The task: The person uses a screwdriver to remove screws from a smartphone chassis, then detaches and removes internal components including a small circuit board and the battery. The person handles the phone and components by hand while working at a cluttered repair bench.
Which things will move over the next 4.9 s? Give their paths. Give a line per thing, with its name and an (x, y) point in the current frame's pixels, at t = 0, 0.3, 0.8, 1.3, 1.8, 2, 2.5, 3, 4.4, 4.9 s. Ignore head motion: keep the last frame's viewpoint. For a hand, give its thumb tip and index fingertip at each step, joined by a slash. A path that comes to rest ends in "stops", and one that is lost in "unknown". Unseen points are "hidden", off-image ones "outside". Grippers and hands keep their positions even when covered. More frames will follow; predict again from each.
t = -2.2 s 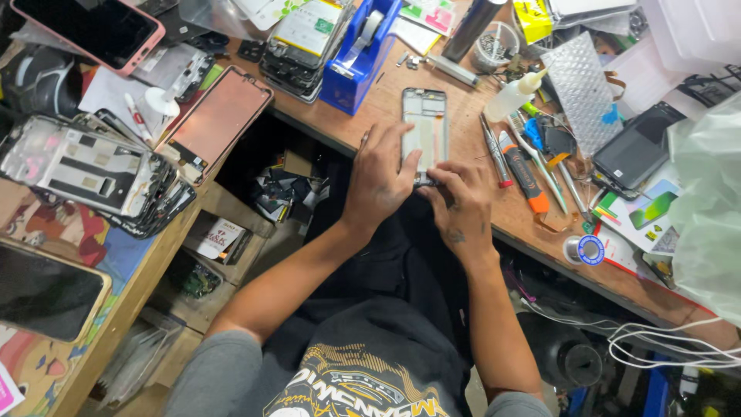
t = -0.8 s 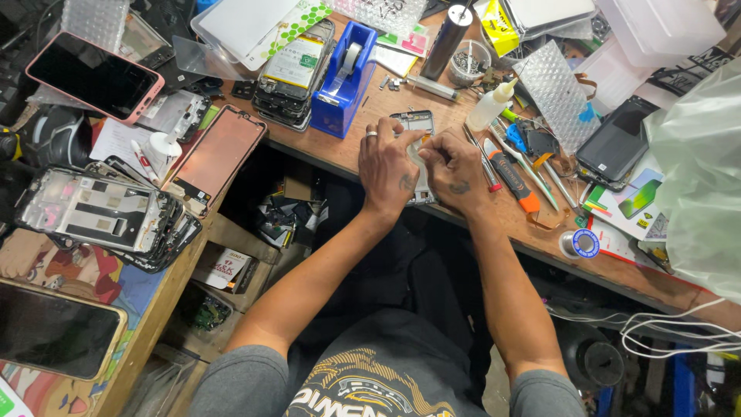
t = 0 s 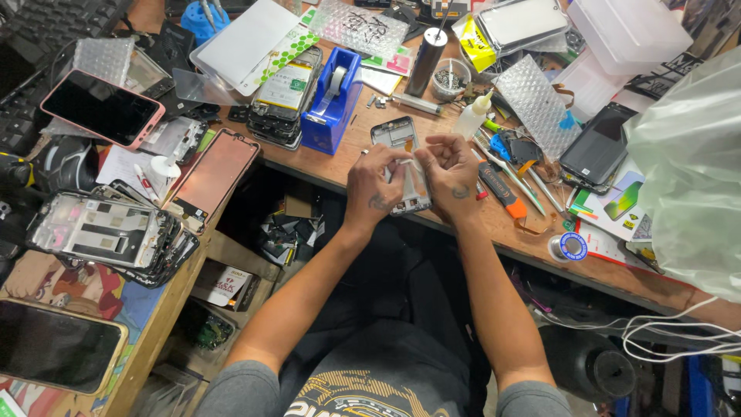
silver phone midframe: (401, 164) (412, 156) (426, 132) (424, 134) (432, 132) (428, 130) (411, 148) (401, 158) (408, 165) (403, 161)
translucent plastic film: (408, 171) (410, 170) (415, 140) (416, 144) (417, 163) (413, 169) (410, 221) (387, 203) hidden hidden
orange flex cable: (411, 152) (422, 147) (440, 142) (440, 139) (445, 138) (440, 138) (425, 141) (414, 160) stops
left hand: (404, 165)/(408, 154) (408, 161)/(412, 150) (427, 144)/(417, 167) (423, 151)/(411, 170) (421, 171)/(416, 185) (416, 185)/(409, 200) (416, 233)/(409, 233) (395, 212)/(377, 196) (408, 136)/(407, 135) (401, 134)/(399, 134)
right hand: (416, 153)/(428, 139) (421, 156)/(419, 153) (435, 150)/(438, 147) (436, 143)/(431, 145) (444, 135)/(432, 144) (442, 136)/(434, 147) (422, 148)/(431, 125) (424, 180)/(422, 162) (510, 276)/(508, 261) (426, 156)/(427, 149)

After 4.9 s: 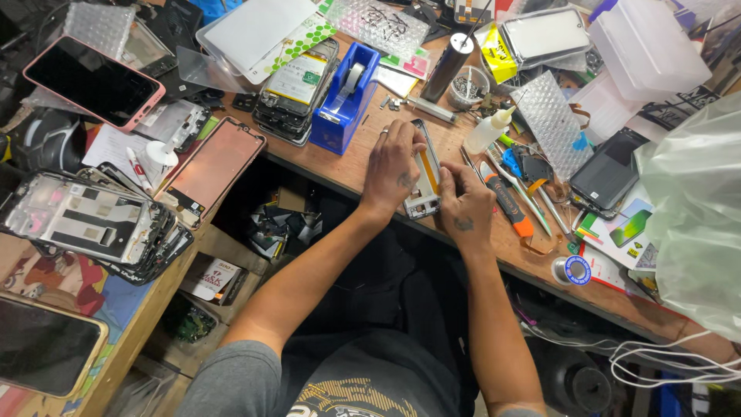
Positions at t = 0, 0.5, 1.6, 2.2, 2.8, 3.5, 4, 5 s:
orange flex cable: (430, 171) (436, 171) (434, 168) (444, 181) (427, 163) (433, 178) (439, 191) (446, 180)
left hand: (418, 143)/(417, 142) (419, 143)/(418, 141) (427, 133)/(422, 136) (440, 164)/(436, 157) (432, 161)/(430, 163) (423, 172)/(436, 145) (417, 177)/(439, 145) (413, 176)/(437, 149)
right hand: (443, 168)/(445, 160) (449, 169)/(448, 164) (448, 171)/(449, 165) (454, 169)/(456, 162) (436, 176)/(439, 163) (430, 186)/(436, 183) (432, 182)/(436, 182) (446, 171)/(445, 174)

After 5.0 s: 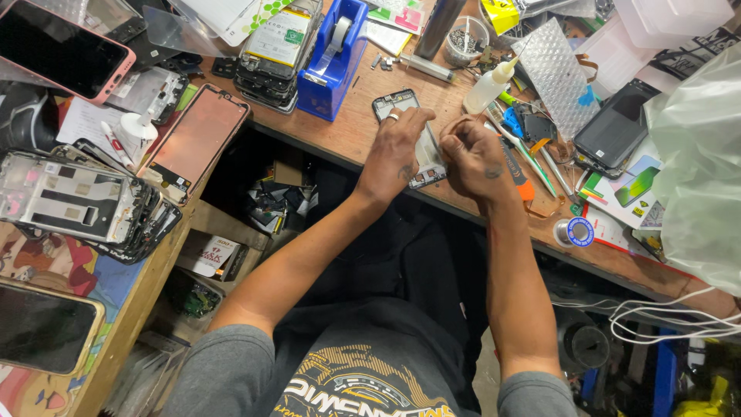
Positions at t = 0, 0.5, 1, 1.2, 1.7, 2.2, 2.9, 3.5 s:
silver phone midframe: (413, 140) (417, 138) (417, 132) (414, 138) (408, 142) (381, 121) (54, 186) (54, 186)
orange flex cable: (442, 146) (446, 140) (526, 148) (572, 138) hidden hidden hidden hidden
left hand: (407, 143)/(432, 112) (420, 139)/(429, 116) (411, 129)/(420, 122) (401, 128)/(411, 121) (373, 122)/(382, 113) (339, 194)/(342, 191) (308, 199)/(311, 195) (296, 46)/(288, 45)
right hand: (441, 137)/(441, 140) (440, 133)/(444, 137) (534, 135)/(543, 132) (587, 133)/(591, 133) (402, 188)/(427, 150) (378, 187)/(416, 150) (85, 274)/(49, 199) (458, 157)/(467, 145)

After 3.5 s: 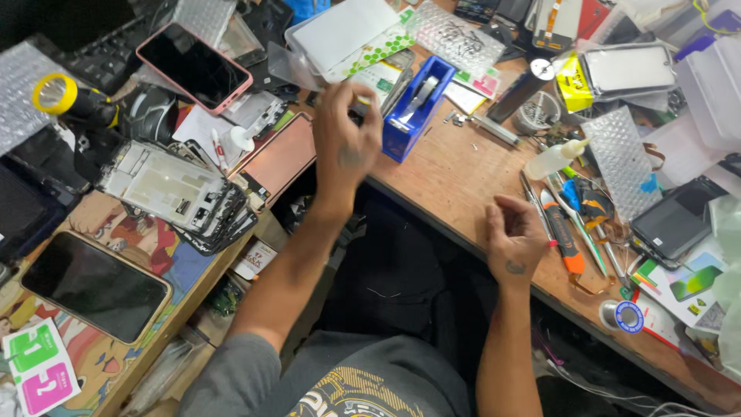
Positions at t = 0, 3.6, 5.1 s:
phone chassis with white and yellow battery: (380, 83) (389, 64) (368, 45)
left hand: (372, 102)/(368, 101) (376, 104)/(377, 96) (370, 57)/(333, 39)
right hand: (492, 205)/(501, 196) outside (481, 180)/(485, 174)

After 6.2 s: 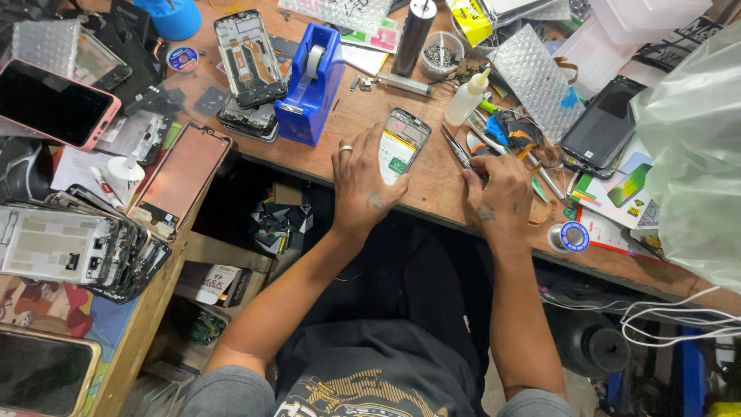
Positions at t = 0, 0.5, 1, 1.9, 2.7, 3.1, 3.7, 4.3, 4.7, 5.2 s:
red-capped precision screwdriver: (461, 152) (492, 172) (439, 171) (407, 176) (395, 177) (399, 180) (397, 181) (413, 174) (416, 178) (413, 184)
left hand: (406, 182)/(381, 122) (386, 211)/(367, 156) (407, 208)/(388, 164) (386, 201)/(388, 172) (384, 199)/(387, 173) (384, 200)/(388, 174) (384, 201)/(386, 174) (388, 203)/(389, 172) (390, 203)/(391, 181) (391, 201)/(389, 178)
right hand: (466, 173)/(474, 164) (497, 175)/(505, 164) (435, 171)/(460, 131) (406, 188)/(432, 147) (399, 185)/(408, 155) (401, 184)/(407, 156) (404, 189)/(417, 156) (420, 182)/(440, 145) (420, 186)/(436, 154) (408, 190)/(421, 166)

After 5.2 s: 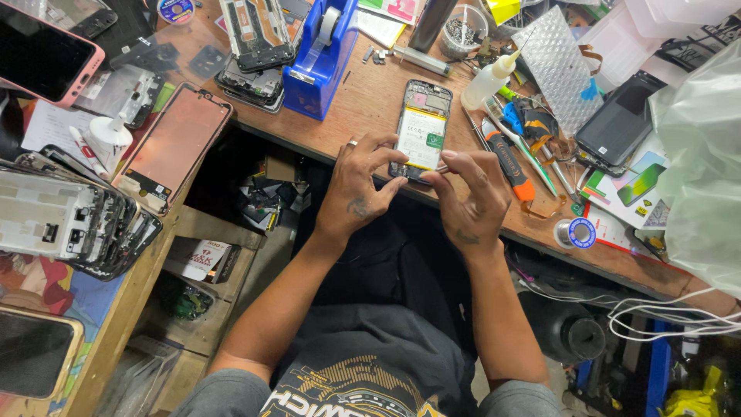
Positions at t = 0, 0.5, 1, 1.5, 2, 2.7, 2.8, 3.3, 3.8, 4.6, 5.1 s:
red-capped precision screwdriver: (446, 169) (441, 167) (439, 167) (447, 162) (448, 163) (429, 165) (435, 165) (479, 137) (461, 165) (458, 177) (453, 180)
right hand: (426, 175)/(445, 150) (440, 171)/(450, 145) (428, 176)/(453, 143) (436, 173)/(464, 135) (439, 171)/(470, 137) (422, 177)/(444, 142) (424, 174)/(444, 142) (481, 154)/(495, 121) (450, 171)/(460, 142) (414, 195)/(408, 172) (416, 197)/(408, 176)

